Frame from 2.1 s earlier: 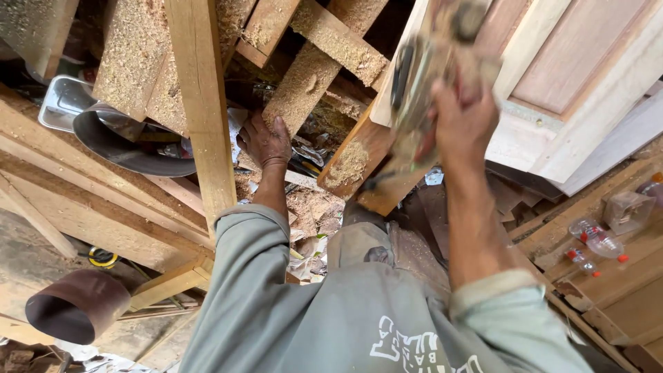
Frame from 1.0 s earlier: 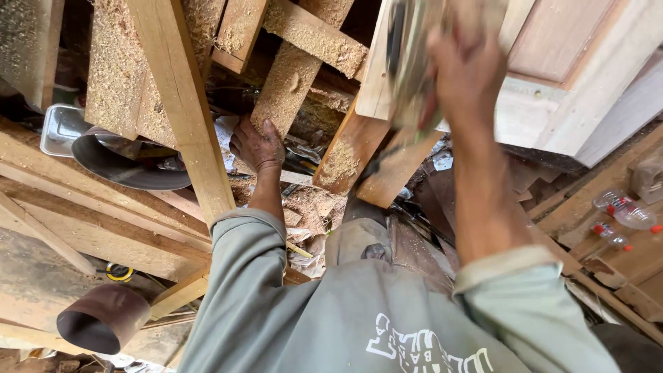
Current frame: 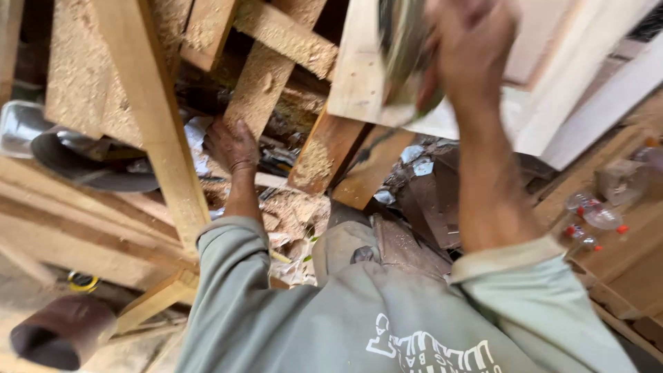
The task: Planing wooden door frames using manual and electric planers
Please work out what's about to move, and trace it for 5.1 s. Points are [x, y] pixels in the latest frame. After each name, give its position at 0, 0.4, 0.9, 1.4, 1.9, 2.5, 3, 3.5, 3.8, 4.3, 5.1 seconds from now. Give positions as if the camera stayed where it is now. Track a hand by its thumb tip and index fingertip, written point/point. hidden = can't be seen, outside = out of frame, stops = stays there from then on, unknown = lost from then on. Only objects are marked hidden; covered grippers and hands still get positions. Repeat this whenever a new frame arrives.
electric hand planer: [420, 36] [443, 171] [484, 159] [510, 159] [658, 152] [589, 159] [578, 148] [549, 151] [508, 146] [513, 140] [468, 117]
black power cord: [363, 153] [386, 230] [398, 219] [386, 226] [464, 215] [482, 215] [481, 200] [473, 200] [465, 213] [473, 217] [476, 211]
left hand: [244, 121]/[222, 119] [242, 123]/[216, 119] [388, 219]/[372, 211] [364, 240]/[359, 244] [403, 211]/[396, 213] [432, 195]/[407, 189] [429, 182]/[394, 180] [418, 184]/[385, 178] [414, 188]/[387, 179] [422, 191]/[393, 181] [428, 187]/[400, 180]
right hand: [413, 30]/[437, 43] [446, 187]/[456, 186] [496, 173]/[501, 173] [530, 163]/[543, 165] [660, 162]/outside [600, 181]/[609, 165] [593, 171]/[605, 155] [568, 177]/[576, 164] [521, 174]/[533, 156] [520, 172]/[522, 153] [475, 144]/[480, 125]

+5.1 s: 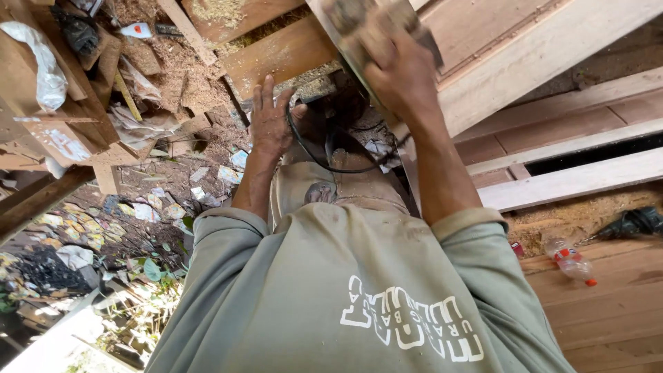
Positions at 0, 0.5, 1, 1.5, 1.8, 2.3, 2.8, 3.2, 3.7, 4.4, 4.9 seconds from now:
electric hand planer: [375, 41] [445, 128] [396, 35] [462, 175] [477, 199] [469, 202] [470, 219] [432, 201] [387, 179] [487, 115] [398, 162]
black power cord: [334, 169] [352, 159] [332, 154] [359, 179] [377, 189] [387, 192] [364, 197] [314, 156] [322, 114] [326, 54] [315, 94]
left hand: [308, 109]/[292, 92] [317, 114]/[296, 94] [294, 102]/[288, 89] [336, 129]/[324, 99] [380, 146]/[387, 117] [389, 143]/[401, 114] [370, 140]/[371, 115] [329, 81]/[339, 34] [360, 35]/outside [357, 19]/outside [359, 17]/outside
right hand: [365, 74]/[380, 63] [450, 156]/[463, 157] [394, 32]/[396, 32] [462, 195]/[474, 191] [475, 219]/[487, 222] [464, 221]/[477, 222] [461, 228]/[466, 235] [426, 212]/[429, 212] [370, 185]/[368, 195] [495, 109]/[499, 115] [386, 165]/[386, 174]

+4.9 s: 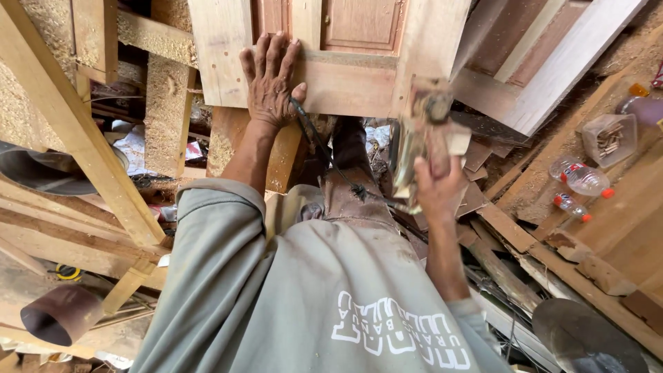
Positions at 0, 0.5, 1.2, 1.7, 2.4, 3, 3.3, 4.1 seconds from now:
electric hand planer: [430, 143] [440, 71] [420, 153] [442, 24] [406, 156] [429, 40] outside [470, 123]
black power cord: [326, 155] [313, 147] [319, 154] [305, 135] [314, 167] [315, 163] [353, 127] [413, 197]
left hand: [304, 83]/[295, 40] [303, 83]/[294, 42] [303, 83]/[296, 41] [302, 87]/[295, 47] [303, 85]/[296, 43] [301, 89]/[295, 49] [301, 89]/[295, 48] [367, 177]/[341, 161]
right hand: [421, 156]/[430, 158] [438, 85]/[445, 83] [412, 164]/[421, 169] [451, 23]/[466, 15] [396, 174]/[405, 180] [428, 29]/[436, 25] outside [481, 152]/[489, 136]

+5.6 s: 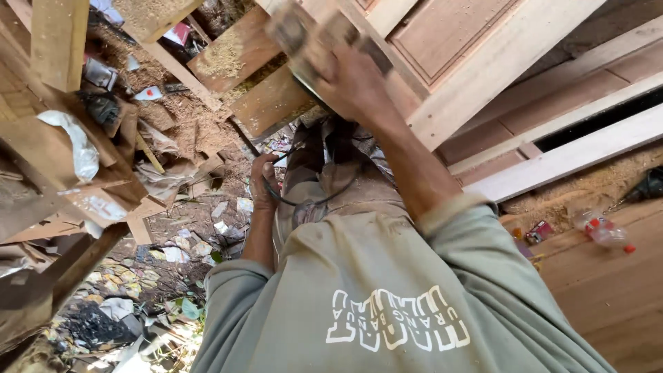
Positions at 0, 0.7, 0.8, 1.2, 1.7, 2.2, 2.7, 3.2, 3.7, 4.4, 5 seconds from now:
electric hand planer: [326, 54] [422, 119] [407, 101] [324, 23] [435, 124] [389, 70] [362, 50] [436, 105] outside [510, 181] [507, 230]
black power cord: [316, 203] [358, 199] [352, 196] [333, 187] [366, 197] [352, 195] [335, 194] [373, 190] [342, 174] [379, 176] [399, 183]
left hand: [266, 165]/[277, 158] [324, 158]/[314, 160] [315, 155]/[310, 159] [294, 159]/[295, 160] [321, 161]/[312, 168] [309, 160]/[306, 164] [291, 163]/[293, 172] [330, 151]/[319, 159] [301, 153]/[301, 162] [357, 137]/[344, 133] [396, 145]/[401, 113]
right hand: [314, 84]/[323, 64] [425, 152]/[439, 140] [408, 135]/[424, 124] [299, 21]/[312, 5] [437, 154]/[451, 144] [386, 98]/[404, 84] [346, 59]/[360, 27] [439, 139]/[455, 128] [334, 8]/outside [519, 189]/[527, 177] [517, 236]/[523, 239]

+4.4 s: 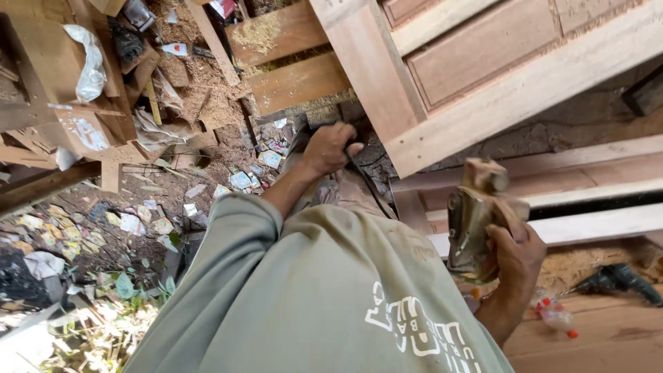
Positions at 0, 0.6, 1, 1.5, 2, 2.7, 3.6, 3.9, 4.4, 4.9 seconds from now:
electric hand planer: [485, 220] [472, 271] [469, 260] [464, 245] [449, 193] [370, 153] [434, 101] [379, 160] [352, 184] [366, 147]
black power cord: [371, 186] [386, 201] [381, 197] [365, 206] [334, 188] [258, 144] [280, 117] [261, 137] [258, 137] [246, 123]
left hand: [362, 144]/[351, 139] [393, 166]/[405, 138] [387, 157]/[396, 129] [363, 156]/[368, 137] [314, 120]/[313, 119] [295, 58]/[295, 37] [293, 52]/[293, 32] [293, 60]/[292, 34] stops
right hand: [492, 227]/[500, 222] [479, 278]/[483, 282] [475, 267]/[474, 273] [466, 251]/[469, 252] [451, 199]/[457, 206] [353, 152]/[352, 166] [448, 98]/[449, 105] [372, 159]/[370, 175] [334, 186]/[335, 198] [347, 151]/[348, 162]

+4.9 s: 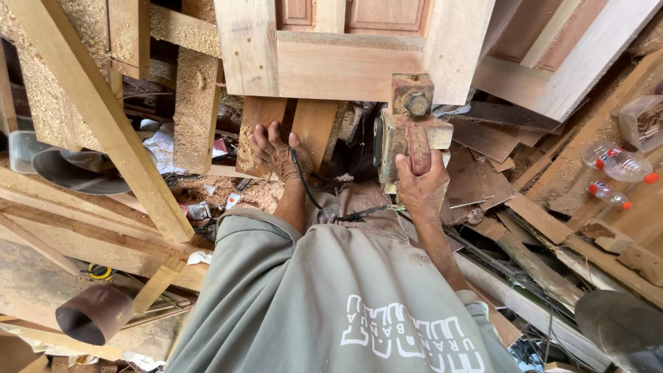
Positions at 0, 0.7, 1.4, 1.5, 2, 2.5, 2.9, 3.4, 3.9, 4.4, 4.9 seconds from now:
electric hand planer: [414, 135] [424, 57] [436, 151] [433, 154] [415, 126] [429, 47] [468, 90] [496, 125] [475, 100] [423, 94] [377, 105]
black power cord: [321, 208] [335, 198] [338, 210] [337, 212] [321, 205] [322, 184] [367, 185] [406, 183] [415, 162] [407, 174] [404, 201]
left hand: [295, 135]/[275, 124] [297, 137]/[277, 125] [300, 137]/[278, 125] [300, 137]/[278, 125] [300, 136]/[277, 124] [294, 138]/[276, 126] [303, 136]/[280, 125] [344, 144]/[301, 129] [354, 145]/[310, 146] [352, 159]/[321, 155] [354, 183]/[343, 170]
right hand: [404, 157]/[415, 162] [415, 65]/[425, 70] [424, 167]/[437, 177] [421, 173]/[433, 181] [403, 147]/[415, 153] [433, 41]/[442, 34] [467, 103]/[483, 109] [501, 150]/[515, 139] [497, 127]/[504, 110] [444, 120]/[452, 101] [396, 126]/[389, 107]

